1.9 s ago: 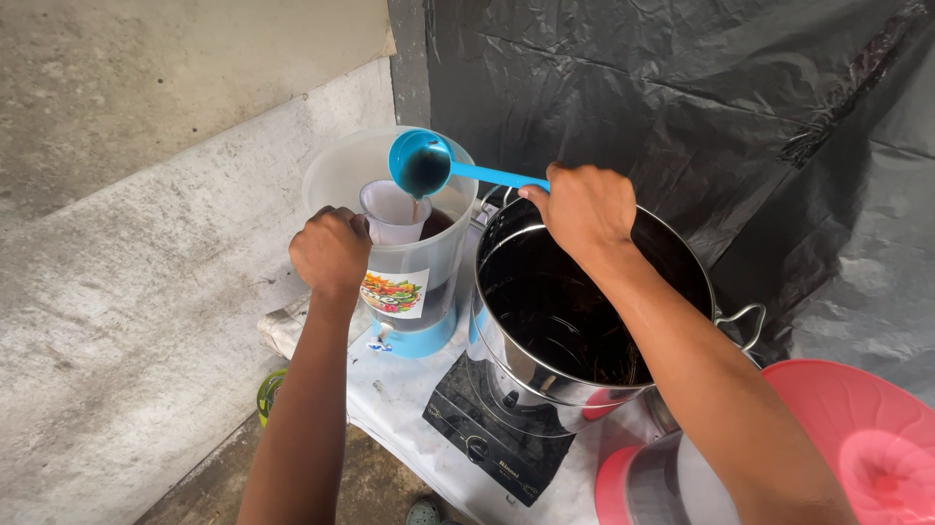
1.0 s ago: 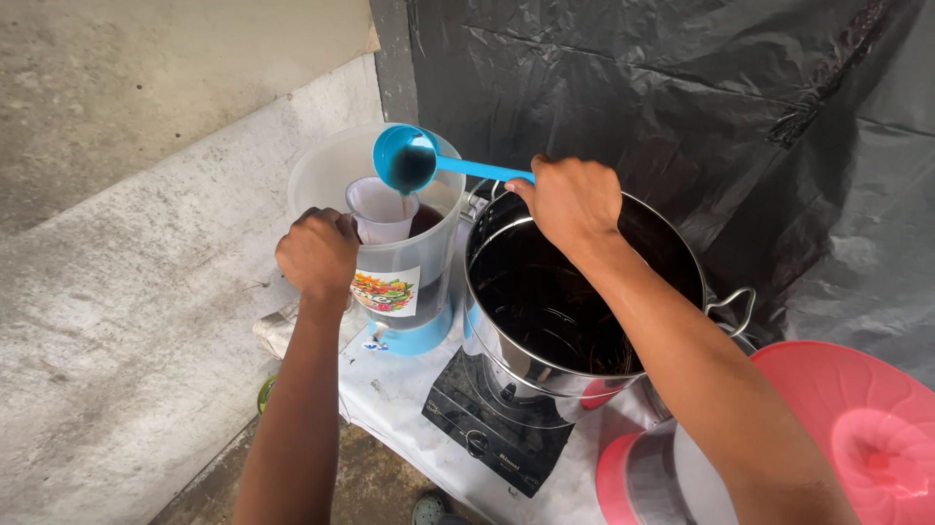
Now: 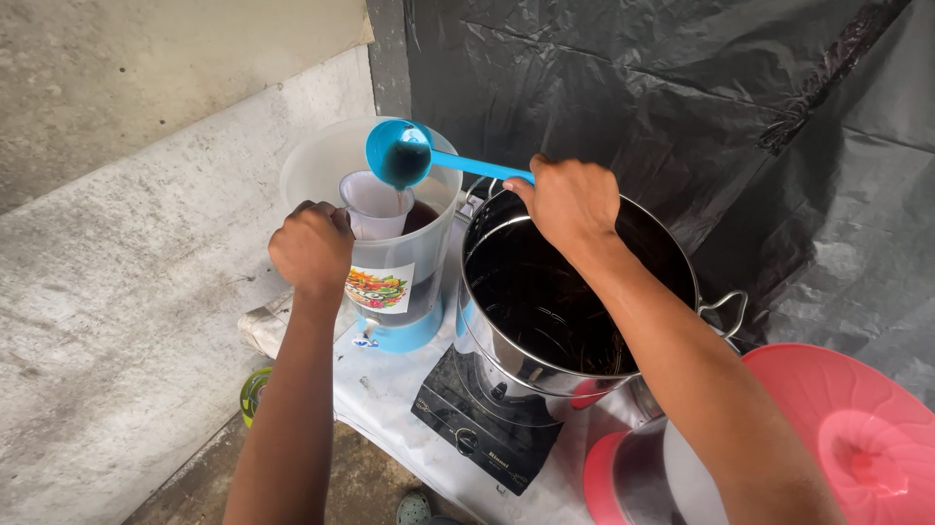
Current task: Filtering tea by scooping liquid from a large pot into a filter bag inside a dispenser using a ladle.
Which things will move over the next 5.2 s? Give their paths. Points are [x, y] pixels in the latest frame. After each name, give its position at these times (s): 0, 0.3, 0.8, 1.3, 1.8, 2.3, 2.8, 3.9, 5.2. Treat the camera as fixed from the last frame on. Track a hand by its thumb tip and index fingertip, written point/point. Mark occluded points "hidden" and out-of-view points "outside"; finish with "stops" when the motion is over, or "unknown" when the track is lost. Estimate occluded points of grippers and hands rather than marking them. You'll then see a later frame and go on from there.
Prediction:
blue plastic ladle: [413, 155] [412, 156] [410, 154] [410, 154] [414, 153] [412, 147] [407, 146] [401, 140] [597, 193]
white cloth filter bag with handle: [375, 204] [377, 205] [376, 204] [376, 204] [377, 204] [376, 205] [377, 205] [376, 202] [381, 169]
left hand: [336, 221]/[333, 225] [336, 220]/[334, 225] [337, 220]/[334, 223] [337, 220]/[334, 223] [336, 219]/[332, 224] [336, 220]/[333, 225] [336, 220]/[335, 223] [337, 218]/[334, 222] [329, 194]/[335, 208]
right hand: [514, 188]/[539, 172] [513, 188]/[538, 171] [516, 188]/[539, 168] [517, 187]/[539, 168] [516, 187]/[540, 168] [520, 185]/[541, 168] [517, 184]/[543, 172] [517, 179]/[545, 178] [764, 190]/[812, 236]

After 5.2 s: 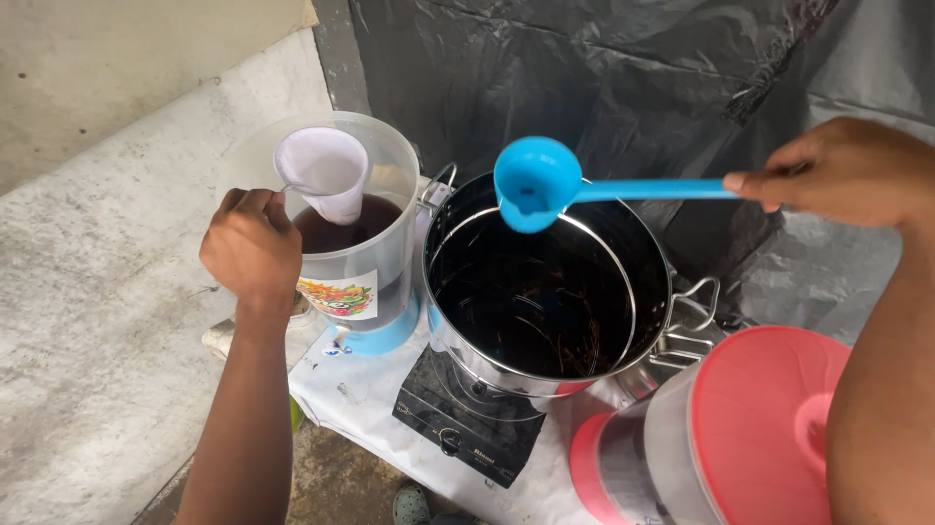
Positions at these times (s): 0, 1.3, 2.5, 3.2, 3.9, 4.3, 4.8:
blue plastic ladle: [555, 187] [531, 279] [510, 333] [520, 279] [561, 336] [536, 358] [491, 313]
white cloth filter bag with handle: [324, 174] [345, 195] [355, 195] stops
left hand: [268, 205]/[276, 221] [288, 217]/[298, 212] [308, 211]/[305, 214] [305, 212]/[303, 213] [290, 225]/[305, 229] [293, 223]/[307, 219] [295, 221]/[310, 215]
right hand: [725, 177]/[775, 222] [602, 284]/[592, 290] [548, 298]/[563, 304] [555, 265]/[565, 291] [583, 308]/[576, 316] [586, 314]/[577, 334] [566, 285]/[563, 310]

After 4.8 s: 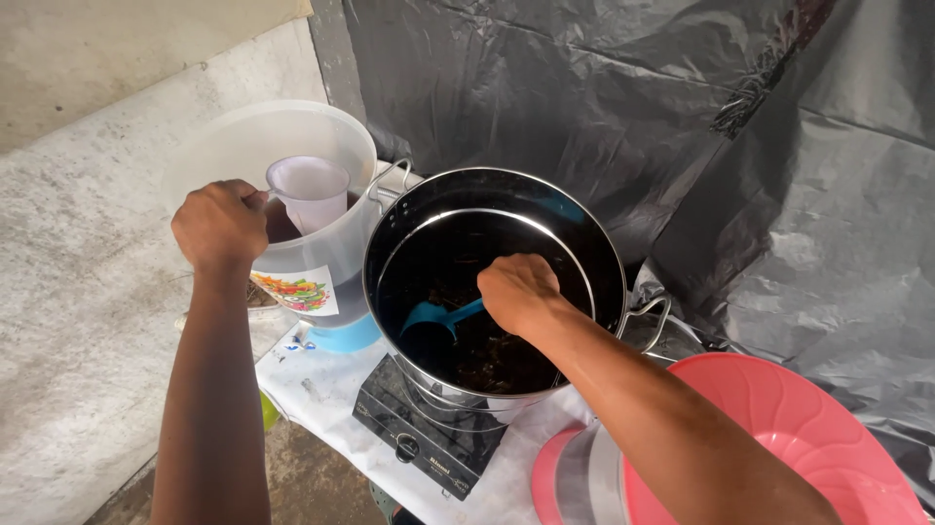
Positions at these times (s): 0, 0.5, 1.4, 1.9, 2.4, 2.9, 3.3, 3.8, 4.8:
blue plastic ladle: [437, 316] [477, 289] [490, 346] [445, 333] [450, 290] [483, 296] [498, 336] [464, 349] [474, 289]
right hand: [518, 291]/[512, 317] [518, 283]/[522, 290] [514, 300]/[521, 319] [494, 307]/[505, 309] [514, 283]/[516, 300] [532, 289]/[524, 301] [526, 312]/[519, 315] [503, 321]/[510, 316] [521, 270]/[526, 299]

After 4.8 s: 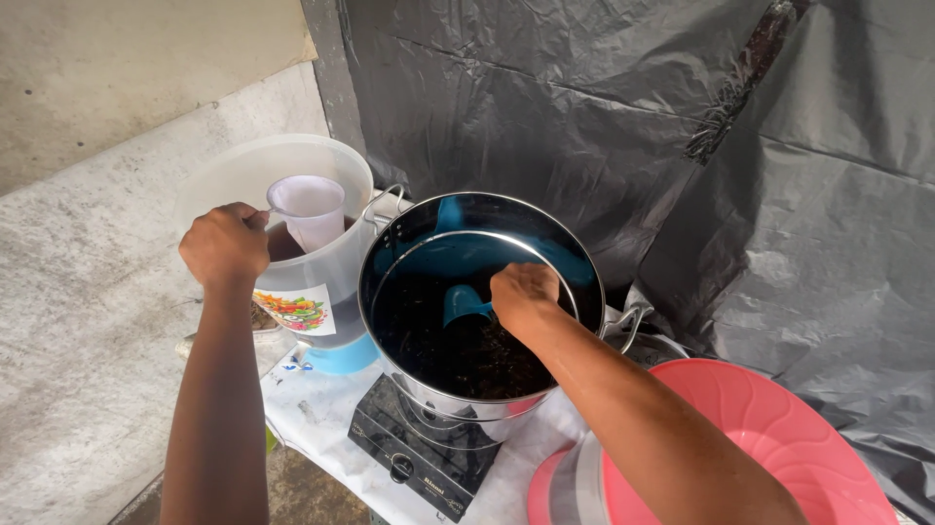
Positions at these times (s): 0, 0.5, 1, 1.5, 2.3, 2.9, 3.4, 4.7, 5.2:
blue plastic ladle: [467, 303] [480, 328] [487, 353] [456, 337] [473, 302] [494, 337] [495, 356] [466, 315] [476, 296]
right hand: [512, 285]/[517, 313] [522, 326]/[516, 323] [496, 313]/[500, 326] [504, 311]/[508, 328] [518, 306]/[514, 319] [522, 316]/[517, 326] [514, 316]/[506, 335] [502, 292]/[505, 320] [512, 291]/[513, 303]

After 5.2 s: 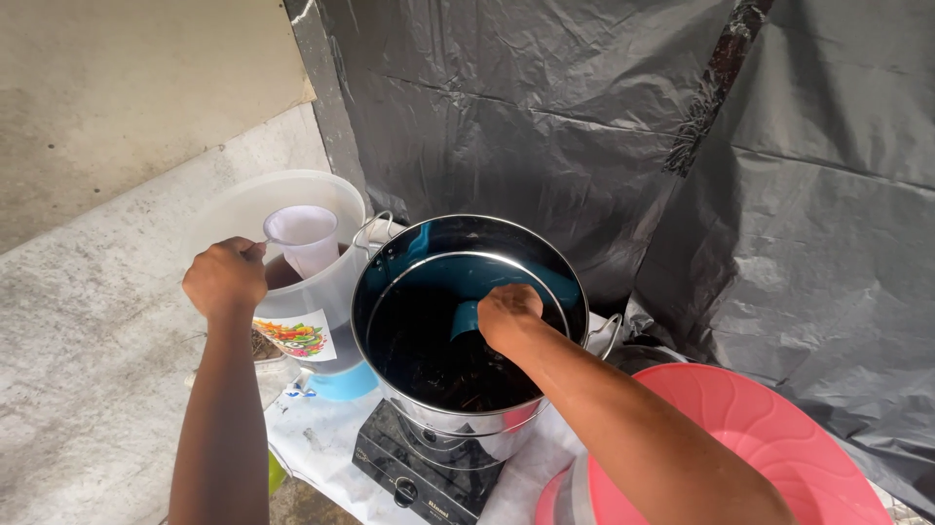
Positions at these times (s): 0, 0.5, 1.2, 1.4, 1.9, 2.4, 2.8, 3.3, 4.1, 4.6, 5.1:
blue plastic ladle: [466, 318] [475, 351] [454, 373] [446, 367] [449, 336] [464, 327] [481, 347] [472, 373] [442, 358] [450, 340] [472, 329]
right hand: [500, 312]/[502, 323] [506, 333]/[507, 348] [483, 341]/[490, 356] [479, 333]/[486, 352] [483, 321]/[476, 324] [502, 323]/[501, 333] [512, 339]/[507, 341] [501, 360]/[505, 357] [487, 327]/[490, 337] [484, 321]/[496, 327] [502, 318]/[502, 328]

